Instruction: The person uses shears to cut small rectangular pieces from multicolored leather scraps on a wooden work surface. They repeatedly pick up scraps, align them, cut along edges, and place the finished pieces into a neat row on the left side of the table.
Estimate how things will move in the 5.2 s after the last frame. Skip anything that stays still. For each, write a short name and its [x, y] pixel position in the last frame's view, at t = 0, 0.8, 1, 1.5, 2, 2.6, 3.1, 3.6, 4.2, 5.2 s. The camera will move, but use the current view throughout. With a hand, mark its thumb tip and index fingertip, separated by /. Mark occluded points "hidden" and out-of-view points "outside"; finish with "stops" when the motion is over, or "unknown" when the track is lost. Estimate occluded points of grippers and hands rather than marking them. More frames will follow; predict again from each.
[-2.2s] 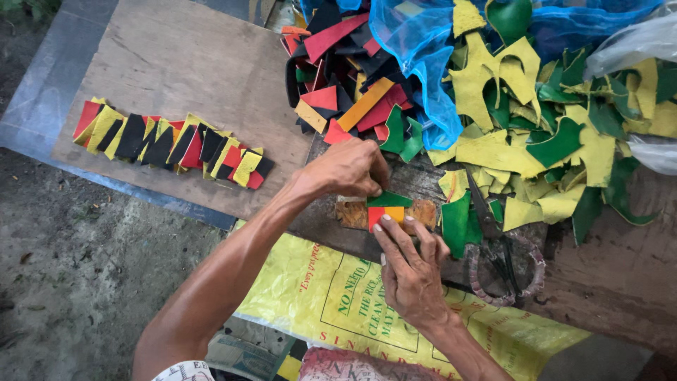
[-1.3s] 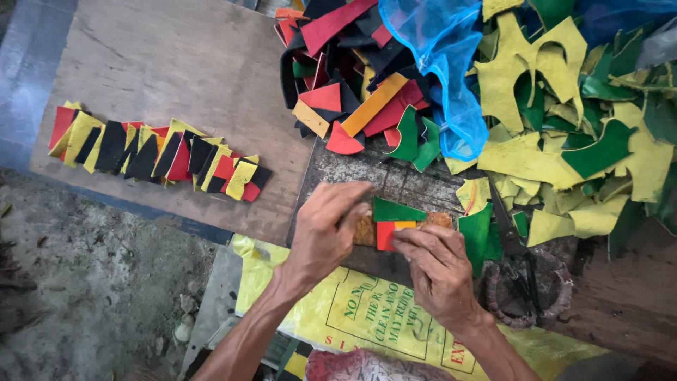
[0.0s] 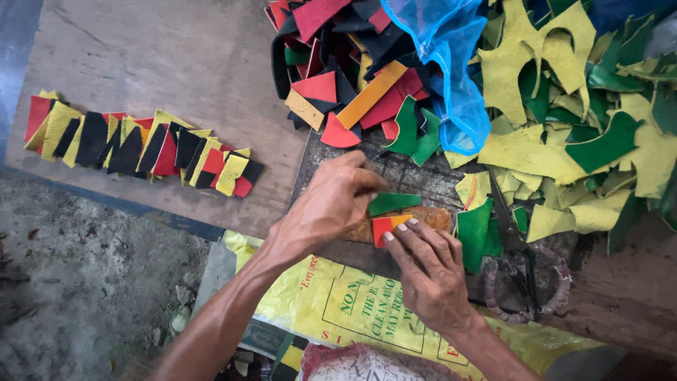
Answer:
tapered green leather piece with yellow back: [392, 202] [400, 210] [400, 210] [392, 210] [392, 210] [401, 214] [398, 216] [396, 221] [221, 160] hidden
small square red leather piece: [381, 231] [381, 232] [382, 232] [381, 233] [379, 236] [378, 240] [379, 240] [382, 246] [221, 190] hidden
small orange leather piece: [401, 221] [402, 223] [402, 223] [405, 222] [405, 227] [398, 236] [399, 238] [397, 243] [225, 178] hidden
left hand: [378, 203]/[384, 190] [381, 203]/[390, 199] [382, 203]/[390, 198] [364, 176]/[385, 164] [355, 198]/[356, 175] [377, 223]/[391, 208] [374, 228]/[403, 205] [392, 227]/[391, 195] [227, 172]/[210, 155] [302, 87]/[300, 56]
right hand: [407, 262]/[390, 236] [407, 264]/[389, 236] [409, 264]/[391, 235] [407, 263]/[391, 234] [408, 262]/[388, 233] [403, 264]/[388, 231] [403, 268]/[393, 235] [400, 264]/[397, 239] [402, 258]/[392, 238] [410, 233]/[407, 207]

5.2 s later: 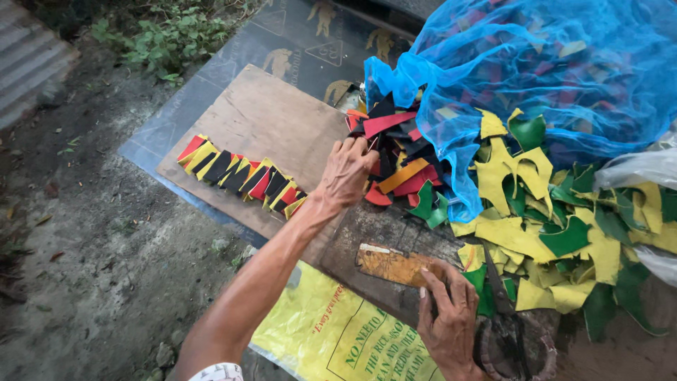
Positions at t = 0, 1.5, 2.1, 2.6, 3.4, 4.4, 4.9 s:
notched green leather scrap: [423, 201] [423, 201] [423, 201] [423, 201] [423, 201] [436, 200] [416, 258]
left hand: [366, 180]/[371, 162] [391, 295]/[403, 255] [387, 293]/[396, 251] [387, 293]/[397, 251] [366, 260]/[367, 235] [425, 202]/[432, 193] [408, 251]/[414, 237]
right hand: [425, 294]/[426, 270] [428, 299]/[441, 272] [426, 303]/[433, 286] [425, 303]/[431, 287] [452, 304]/[455, 288] [423, 307]/[417, 284] [421, 305]/[413, 282]

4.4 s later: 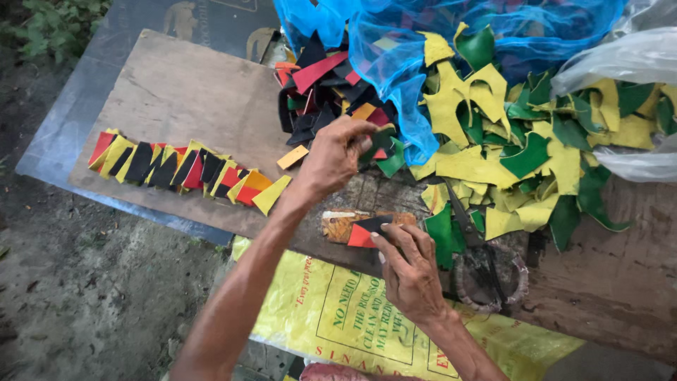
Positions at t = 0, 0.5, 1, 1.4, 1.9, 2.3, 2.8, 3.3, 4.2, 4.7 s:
shears with wrapped handles: [477, 248] [477, 248] [477, 248] [477, 248] [477, 248] [483, 248] [524, 285] [425, 307] [401, 295] [400, 293]
notched green leather scrap: [379, 143] [372, 210] [372, 209] [372, 210] [371, 210] [352, 198] [354, 195] [369, 205] [378, 230] [380, 228]
left hand: [369, 148]/[374, 135] [364, 203]/[369, 187] [364, 203]/[370, 186] [359, 205]/[370, 187] [357, 205]/[367, 187] [336, 195]/[343, 177] [349, 203]/[356, 179] [365, 213]/[369, 184] [377, 239]/[379, 209] [377, 237]/[379, 207]
right hand: [389, 257]/[377, 237] [387, 256]/[374, 235] [387, 257]/[374, 235] [386, 257]/[375, 235] [391, 250]/[386, 236] [485, 285]/[506, 259] [510, 342]/[503, 305] [402, 330]/[408, 343] [385, 306]/[387, 305] [384, 306]/[385, 303]

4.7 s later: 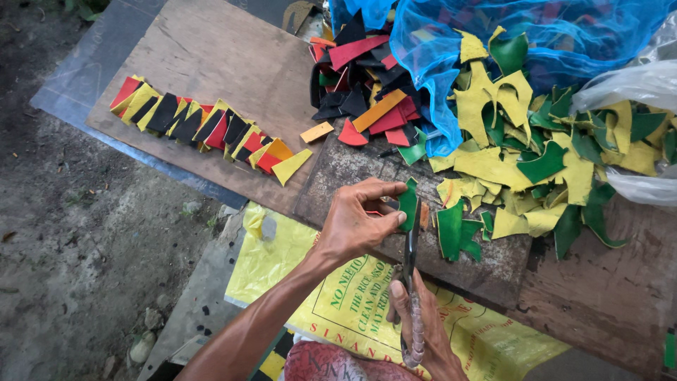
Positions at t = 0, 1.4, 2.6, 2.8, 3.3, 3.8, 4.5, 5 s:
notched green leather scrap: [407, 205] [409, 207] [415, 224] [413, 222] [414, 225] [415, 226] [414, 234] [411, 233]
left hand: [401, 216]/[405, 188] [402, 219]/[409, 190] [411, 231]/[418, 205] [410, 224]/[416, 201] [411, 227]/[418, 200] [412, 228]/[419, 202] [410, 237]/[419, 209] [408, 236]/[415, 207]
right hand: [395, 284]/[391, 285] [403, 292]/[402, 301] [404, 285]/[399, 283] [404, 286]/[400, 284] [406, 288]/[404, 293] [406, 288]/[401, 295] [402, 280]/[398, 280] [404, 281]/[400, 283]

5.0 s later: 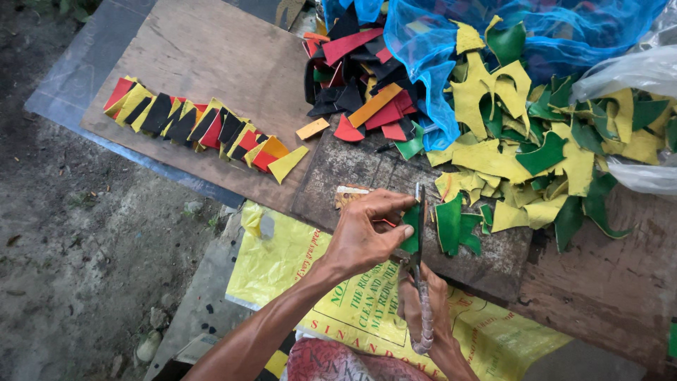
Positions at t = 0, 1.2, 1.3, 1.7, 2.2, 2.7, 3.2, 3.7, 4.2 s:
shears with wrapped handles: [417, 262] [422, 258] [425, 253] [424, 246] [436, 220] [500, 215] [499, 225] stops
notched green leather scrap: [410, 229] [418, 224] [420, 220] [418, 214] [434, 186] [390, 183] [380, 189] [381, 192] [384, 197]
left hand: [407, 231]/[414, 202] [419, 216]/[417, 188] [424, 201]/[418, 181] [423, 186]/[413, 172] [439, 155]/[425, 143] [392, 157]/[394, 151] [393, 178]/[409, 161] [396, 181]/[409, 166] [394, 187]/[409, 169]
right hand: [405, 277]/[401, 278] [409, 271]/[407, 279] [412, 264]/[411, 273] [416, 266]/[419, 273] [424, 236]/[422, 250] [489, 234]/[519, 234] [403, 236]/[405, 221] [394, 230]/[397, 212] [398, 231]/[390, 203]

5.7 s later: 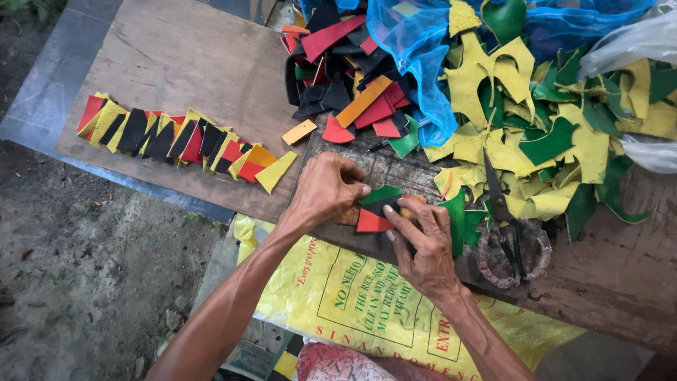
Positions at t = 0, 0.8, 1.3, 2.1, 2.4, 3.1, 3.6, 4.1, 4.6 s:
shears with wrapped handles: [502, 219] [502, 219] [502, 219] [512, 218] [523, 243] [419, 289] [419, 290] [435, 282] [485, 263]
notched green leather scrap: [380, 196] [380, 188] [379, 187] [362, 206] [380, 212] [410, 232] [411, 238] [432, 253] [403, 226]
left hand: [364, 188]/[359, 175] [367, 196]/[369, 168] [370, 199]/[363, 167] [356, 200]/[337, 165] [372, 208]/[370, 191] [407, 235]/[408, 215] [409, 239]/[409, 218] [426, 254]/[429, 234] [402, 225]/[402, 204]
right hand: [393, 233]/[387, 209] [397, 231]/[391, 204] [397, 230]/[390, 203] [512, 264]/[533, 235] [514, 284]/[510, 259] [400, 312]/[398, 296] [405, 302]/[401, 310] [415, 295]/[410, 297] [471, 277]/[470, 282]

